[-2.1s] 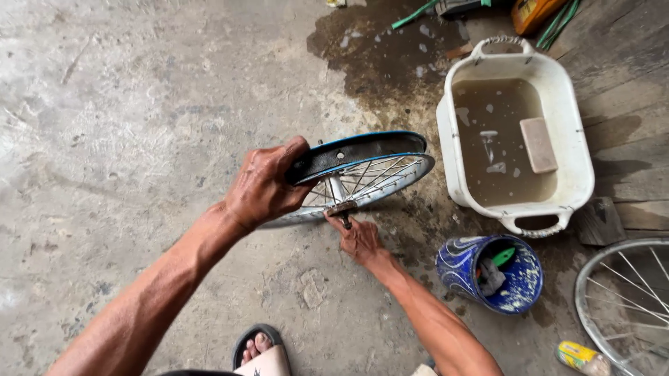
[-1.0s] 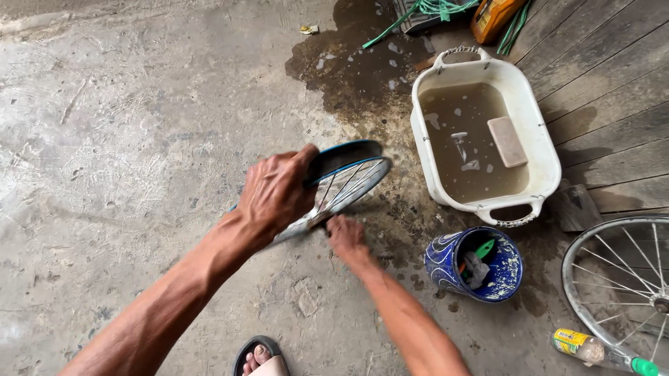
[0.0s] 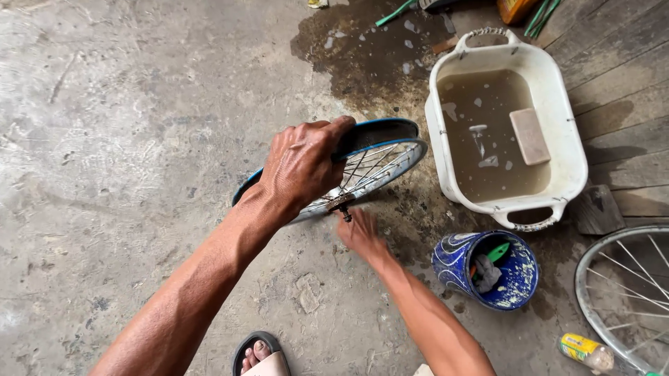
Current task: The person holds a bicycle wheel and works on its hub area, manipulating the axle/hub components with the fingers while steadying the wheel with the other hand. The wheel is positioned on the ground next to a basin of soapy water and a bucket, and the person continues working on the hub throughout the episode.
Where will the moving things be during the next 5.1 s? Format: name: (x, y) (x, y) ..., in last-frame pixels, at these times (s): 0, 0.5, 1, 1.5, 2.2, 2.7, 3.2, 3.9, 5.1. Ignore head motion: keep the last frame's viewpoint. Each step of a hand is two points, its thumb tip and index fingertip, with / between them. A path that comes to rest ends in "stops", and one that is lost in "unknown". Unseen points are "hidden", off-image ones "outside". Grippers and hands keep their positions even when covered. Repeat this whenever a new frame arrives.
left hand: (333, 153)/(350, 129) (337, 153)/(353, 137) (334, 147)/(347, 125) (335, 149)/(351, 129) (324, 139)/(334, 125) (329, 138)/(344, 122) (316, 138)/(325, 128) (311, 145)/(326, 115) (318, 152)/(333, 128)
right hand: (338, 217)/(331, 205) (331, 216)/(328, 202) (333, 223)/(333, 193) (330, 211)/(326, 201) (338, 211)/(332, 199) (339, 208)/(324, 191) (339, 221)/(325, 190) (318, 213)/(312, 196) (322, 220)/(310, 191)

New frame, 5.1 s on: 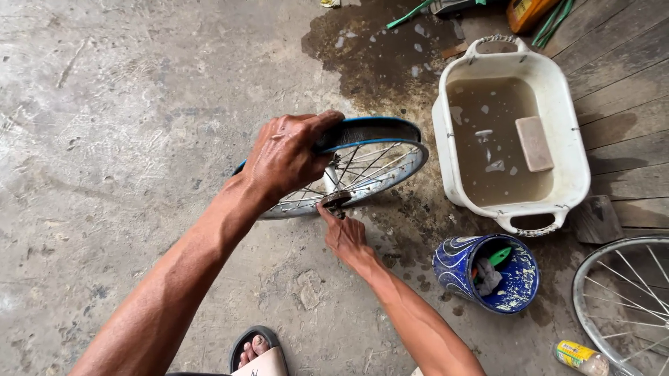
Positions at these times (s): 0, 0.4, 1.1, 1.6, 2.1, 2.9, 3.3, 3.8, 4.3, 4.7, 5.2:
small blue-edged bicycle wheel: (331, 170) (326, 171) (327, 171) (319, 172) (318, 172) (316, 168) (320, 168) (324, 172) (312, 176) (310, 175) (306, 174)
left hand: (328, 149)/(343, 125) (317, 148)/(333, 119) (313, 152)/(330, 126) (293, 154)/(306, 124) (294, 150)/(306, 121) (291, 145)/(302, 113) (300, 146)/(310, 112) (313, 153)/(327, 125) (284, 163)/(295, 130) (280, 160)/(291, 131) (276, 157)/(280, 130)
right hand: (324, 218)/(314, 188) (317, 207)/(312, 180) (302, 209)/(308, 219) (310, 219)/(304, 192) (311, 228)/(306, 193) (313, 224)/(310, 192) (326, 228)/(319, 200) (315, 219)/(316, 208) (304, 222)/(302, 201) (301, 236)/(291, 200) (292, 220)/(290, 203)

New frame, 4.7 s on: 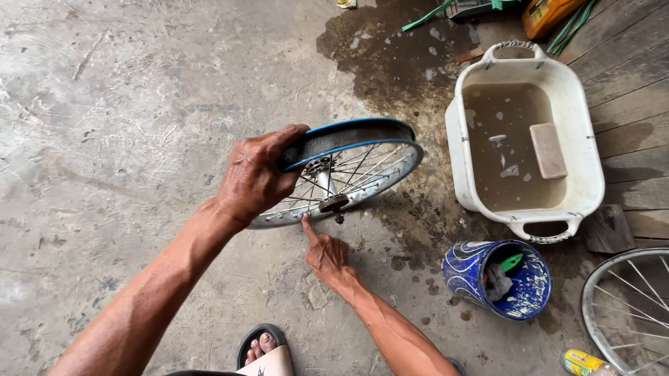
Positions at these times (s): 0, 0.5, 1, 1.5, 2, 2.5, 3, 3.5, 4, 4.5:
left hand: (296, 159)/(308, 130) (291, 155)/(297, 129) (295, 153)/(295, 126) (295, 154)/(303, 126) (291, 145)/(290, 118) (301, 154)/(312, 125) (293, 135)/(294, 115) (297, 129)/(297, 109) (294, 131)/(295, 111) (299, 160)/(304, 129)
right hand: (309, 236)/(301, 199) (301, 219)/(299, 202) (303, 225)/(301, 213) (306, 222)/(298, 203) (307, 224)/(303, 200) (307, 226)/(304, 202) (310, 224)/(305, 202) (318, 234)/(317, 206) (313, 232)/(317, 203) (320, 224)/(320, 199)

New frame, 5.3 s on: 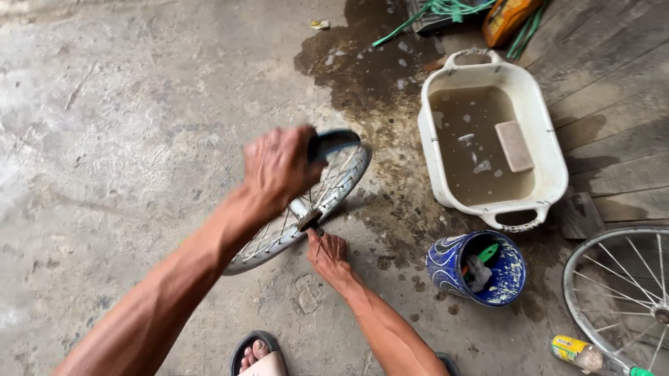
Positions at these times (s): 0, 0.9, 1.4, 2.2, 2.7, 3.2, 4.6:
small blue-edged bicycle wheel: (297, 201) (320, 171) (320, 172) (320, 174) (318, 176) (319, 175) (311, 178)
left hand: (321, 146)/(308, 139) (324, 138)/(330, 122) (328, 142)/(335, 128) (324, 148)/(333, 128) (321, 151)/(330, 127) (318, 150)/(328, 127) (299, 162)/(314, 129)
right hand: (311, 233)/(306, 214) (320, 226)/(317, 194) (318, 236)/(310, 207) (313, 218)/(322, 204) (310, 225)/(318, 200) (309, 224)/(312, 209) (298, 230)/(298, 207)

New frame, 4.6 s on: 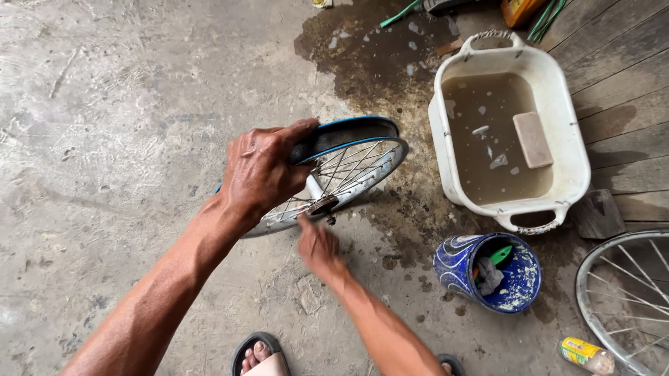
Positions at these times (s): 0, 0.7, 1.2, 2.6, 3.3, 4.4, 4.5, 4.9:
left hand: (300, 161)/(316, 124) (280, 168)/(294, 134) (280, 156)/(295, 128) (280, 163)/(286, 140) (325, 174)/(321, 155) (335, 141)/(301, 133) (339, 143)/(301, 136) (339, 152)/(301, 144)
right hand: (300, 227)/(300, 202) (302, 225)/(299, 199) (317, 225)/(297, 202) (354, 207)/(330, 190) (336, 218)/(324, 196) (315, 222)/(309, 193) (314, 218)/(308, 191) (313, 211)/(310, 194)

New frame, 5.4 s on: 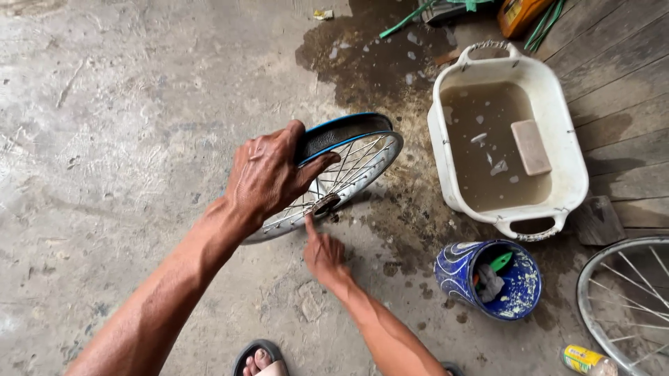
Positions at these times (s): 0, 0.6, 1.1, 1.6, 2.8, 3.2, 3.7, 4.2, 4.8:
small blue-edged bicycle wheel: (316, 180) (315, 183) (311, 179) (318, 183) (310, 187) (302, 189) (298, 185) (306, 176) (334, 172)
left hand: (332, 158)/(296, 153) (332, 162)/(296, 157) (322, 153)/(289, 152) (346, 172)/(308, 163) (313, 177)/(282, 168) (296, 184)/(266, 175) (292, 173)/(259, 171) (276, 179)/(258, 163) (356, 159)/(325, 154)
right hand: (310, 219)/(309, 206) (311, 231)/(306, 205) (325, 229)/(314, 199) (307, 212)/(309, 196) (295, 248)/(313, 250) (305, 235)/(301, 224) (301, 233)/(293, 207) (334, 208)/(322, 188) (330, 215)/(328, 202)

